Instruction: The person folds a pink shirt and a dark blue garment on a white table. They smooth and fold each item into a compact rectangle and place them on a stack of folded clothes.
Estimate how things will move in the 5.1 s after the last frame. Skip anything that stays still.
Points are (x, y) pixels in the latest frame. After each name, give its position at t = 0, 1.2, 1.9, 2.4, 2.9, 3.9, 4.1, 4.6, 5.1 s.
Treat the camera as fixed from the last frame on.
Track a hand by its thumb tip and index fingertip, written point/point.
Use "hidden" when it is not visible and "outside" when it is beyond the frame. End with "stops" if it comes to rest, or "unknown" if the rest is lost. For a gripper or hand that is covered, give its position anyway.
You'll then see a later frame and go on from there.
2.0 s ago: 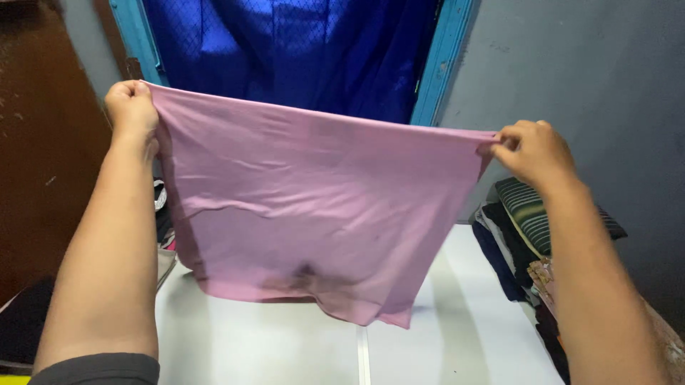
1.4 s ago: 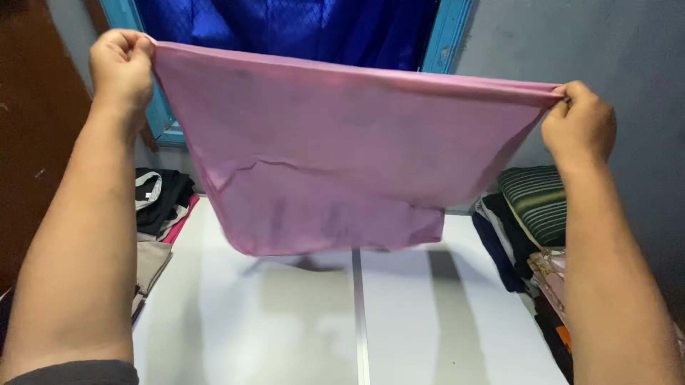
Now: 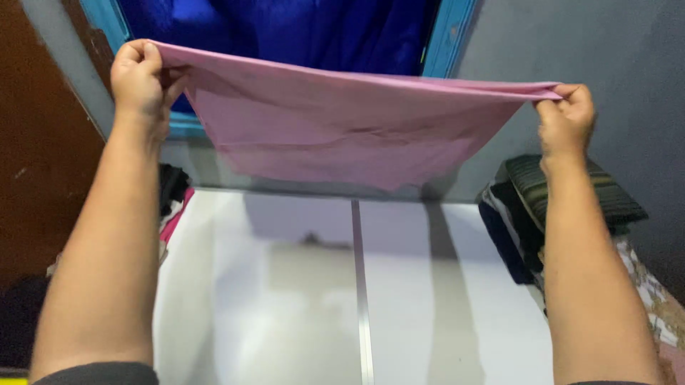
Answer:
pink shirt: (348, 123) (337, 264) (336, 256) (340, 254) (332, 258) (355, 281) (343, 280) (314, 278) (310, 278)
left hand: (153, 43)/(157, 48) (201, 226)/(202, 227) (247, 213)/(241, 206) (333, 254)/(323, 233) (282, 269)/(267, 247) (292, 287)/(294, 272) (283, 274)/(283, 260) (295, 282)/(265, 253) (266, 292)/(258, 281)
right hand: (540, 101)/(557, 91) (477, 247)/(478, 242) (422, 231)/(434, 213) (384, 245)/(394, 231) (432, 271)/(457, 268) (467, 266)/(496, 249) (414, 241)/(421, 215) (338, 267)/(331, 256) (335, 286)/(341, 268)

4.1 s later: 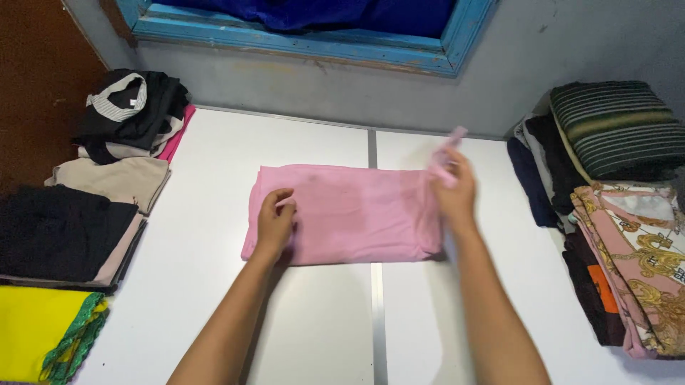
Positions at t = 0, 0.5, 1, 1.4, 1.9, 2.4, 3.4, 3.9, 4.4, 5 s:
pink shirt: (353, 214) (323, 211) (319, 210) (320, 210) (317, 212) (331, 210) stops
left hand: (291, 205)/(291, 190) (304, 213)/(272, 182) (274, 222)/(264, 211) (261, 203)/(256, 207) (266, 226)/(248, 230) (273, 215)/(265, 215) (280, 162)/(276, 167) (293, 166)/(292, 164) (284, 161)/(275, 157) (278, 179)/(268, 185)
right hand: (433, 177)/(444, 150) (348, 201)/(342, 189) (345, 219)/(351, 202) (345, 219)/(353, 203) (343, 221)/(357, 203) (369, 221)/(380, 204) (344, 196)/(365, 181) (342, 200)/(356, 181) (342, 199)/(355, 182) (346, 201)/(364, 179)

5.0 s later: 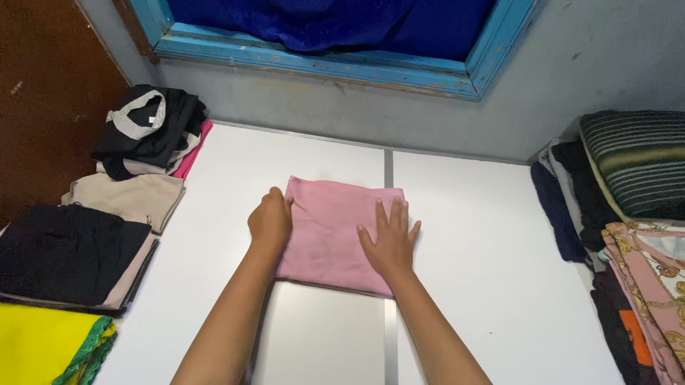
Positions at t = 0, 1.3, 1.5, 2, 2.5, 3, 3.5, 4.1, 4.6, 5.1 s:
pink shirt: (341, 235) (358, 241) (374, 243) (359, 236) (351, 236) (351, 244) (350, 246) (354, 247) (356, 241) (354, 234)
left hand: (289, 199)/(279, 205) (367, 287)/(358, 235) (375, 292)/(365, 239) (298, 250)/(305, 230) (341, 282)/(331, 245) (313, 239)/(296, 233) (311, 236)/(301, 220) (351, 251)/(342, 217) (320, 205)/(343, 209) (305, 203)/(327, 200)
right hand: (359, 227)/(379, 202) (405, 243)/(416, 220) (425, 243)/(436, 220) (404, 270)/(407, 274) (399, 250)/(409, 233) (396, 235)/(407, 231) (392, 238)/(400, 231) (375, 233)/(382, 200) (374, 210)/(395, 191) (392, 211)/(393, 207)

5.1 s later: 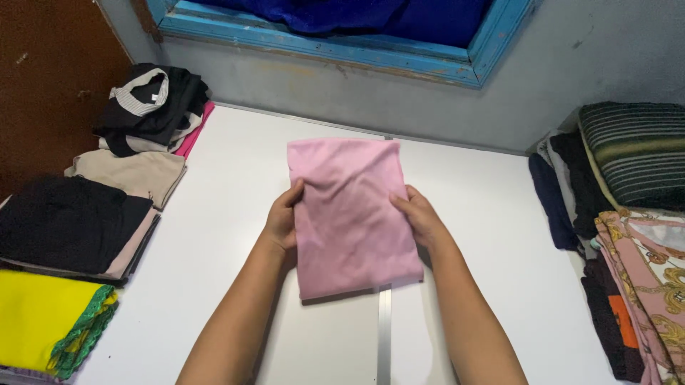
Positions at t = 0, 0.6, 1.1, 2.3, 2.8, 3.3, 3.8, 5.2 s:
pink shirt: (351, 217) (353, 233) (356, 238) (350, 224) (347, 227) (351, 229) (348, 235) (398, 251)
left hand: (304, 185)/(325, 183) (314, 241)/(307, 205) (299, 262)/(303, 251) (310, 217)/(302, 195) (305, 227)/(307, 209) (344, 232)/(345, 213) (337, 220)/(329, 201) (369, 267)/(367, 253)
right hand: (389, 196)/(390, 192) (397, 229)/(393, 200) (431, 254)/(429, 245) (401, 221)/(393, 209) (397, 228)/(387, 214) (349, 241)/(359, 215) (345, 287)/(344, 236) (440, 271)/(438, 250)

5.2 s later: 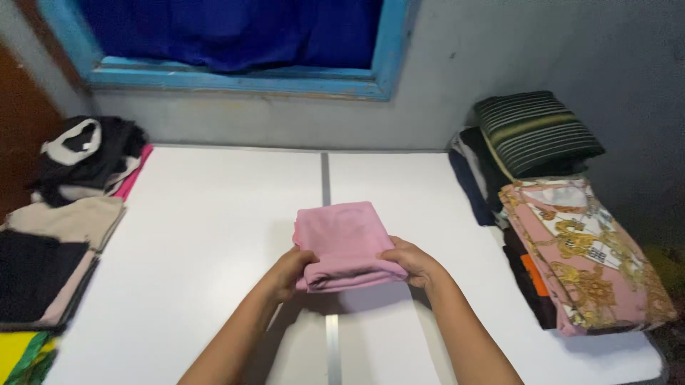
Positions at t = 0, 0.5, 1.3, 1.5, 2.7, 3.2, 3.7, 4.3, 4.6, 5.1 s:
pink shirt: (345, 245) (445, 184) (537, 134) (541, 133) stops
left hand: (317, 262)/(317, 252) (410, 203)/(403, 185) (517, 146)/(482, 124) (519, 147)/(504, 127) (629, 216)/(642, 206) outside outside outside outside outside/(656, 376)
right hand: (382, 256)/(381, 240) (481, 201)/(481, 177) (591, 140)/(612, 133) (594, 155)/(607, 138) outside outside outside outside outside outside

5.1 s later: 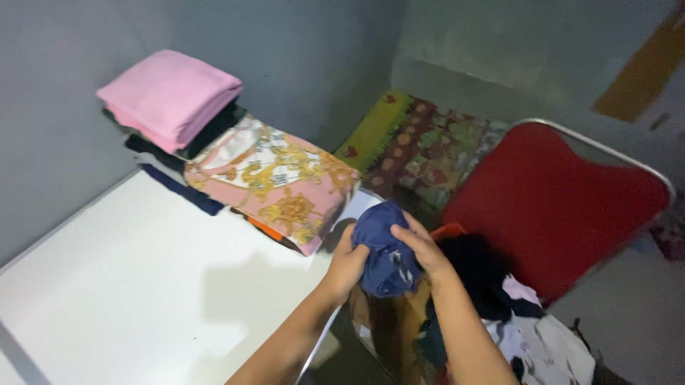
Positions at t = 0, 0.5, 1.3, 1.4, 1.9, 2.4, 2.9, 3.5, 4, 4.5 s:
dark blue garment: (385, 249) (251, 273) outside outside outside outside outside outside outside outside
left hand: (371, 235)/(371, 228) (223, 247)/(245, 240) outside outside outside outside outside outside outside outside
right hand: (390, 226)/(387, 208) (259, 268)/(252, 230) (40, 348)/(47, 347) (42, 350)/(57, 337) outside (101, 300)/(113, 299) (76, 355)/(56, 331) outside/(21, 377) (11, 373)/(30, 360) outside/(8, 351)

